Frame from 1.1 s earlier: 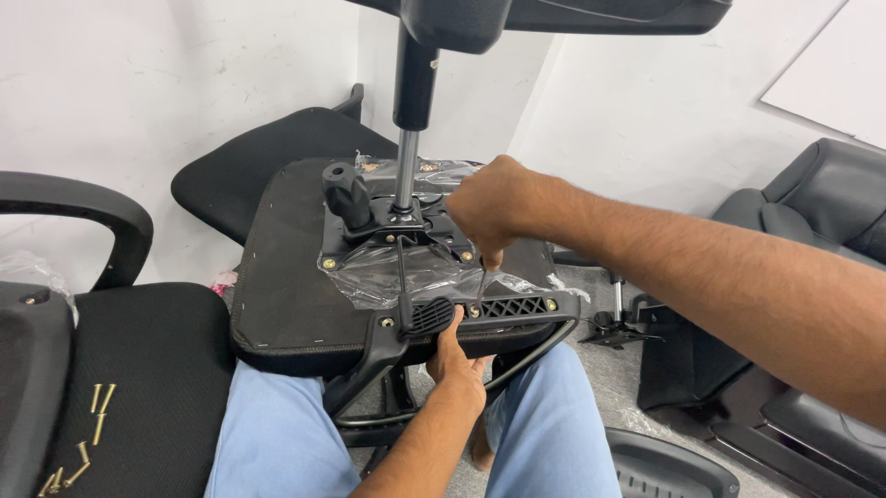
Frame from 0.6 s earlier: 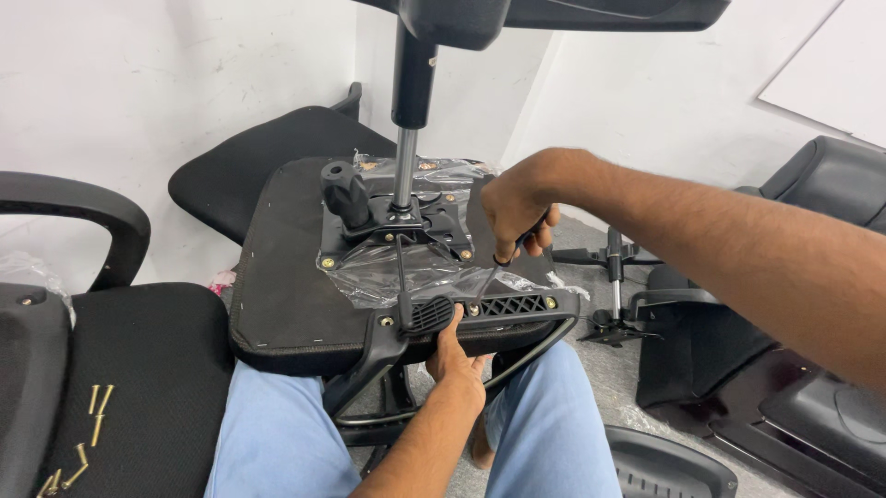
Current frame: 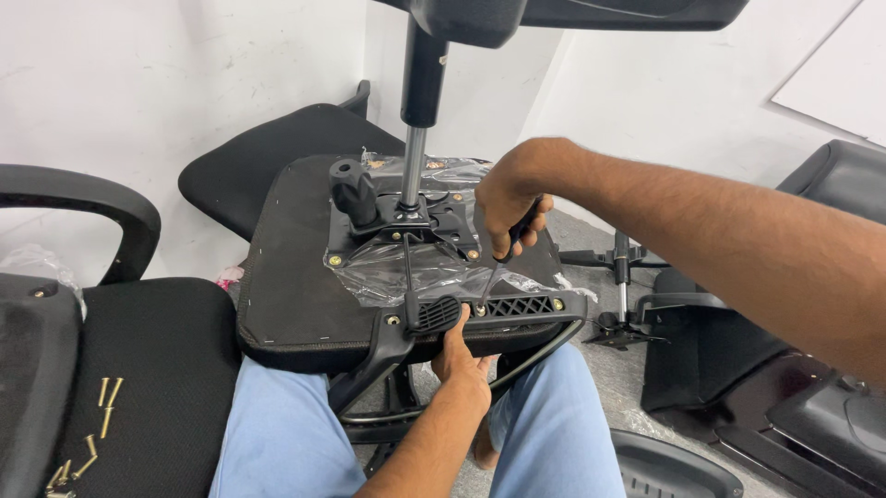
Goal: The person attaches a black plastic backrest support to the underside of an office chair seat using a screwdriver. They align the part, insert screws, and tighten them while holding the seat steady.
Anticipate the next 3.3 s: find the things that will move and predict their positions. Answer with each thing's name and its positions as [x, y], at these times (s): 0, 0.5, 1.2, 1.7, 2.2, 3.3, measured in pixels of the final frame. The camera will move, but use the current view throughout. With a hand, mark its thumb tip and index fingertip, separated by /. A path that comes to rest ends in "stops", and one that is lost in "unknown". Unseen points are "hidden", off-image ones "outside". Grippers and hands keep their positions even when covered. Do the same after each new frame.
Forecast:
right hand: [508, 258]/[525, 248] [508, 258]/[508, 245] [518, 256]/[517, 252] [510, 257]/[517, 250] [512, 261]/[495, 258] [497, 268]/[506, 242]

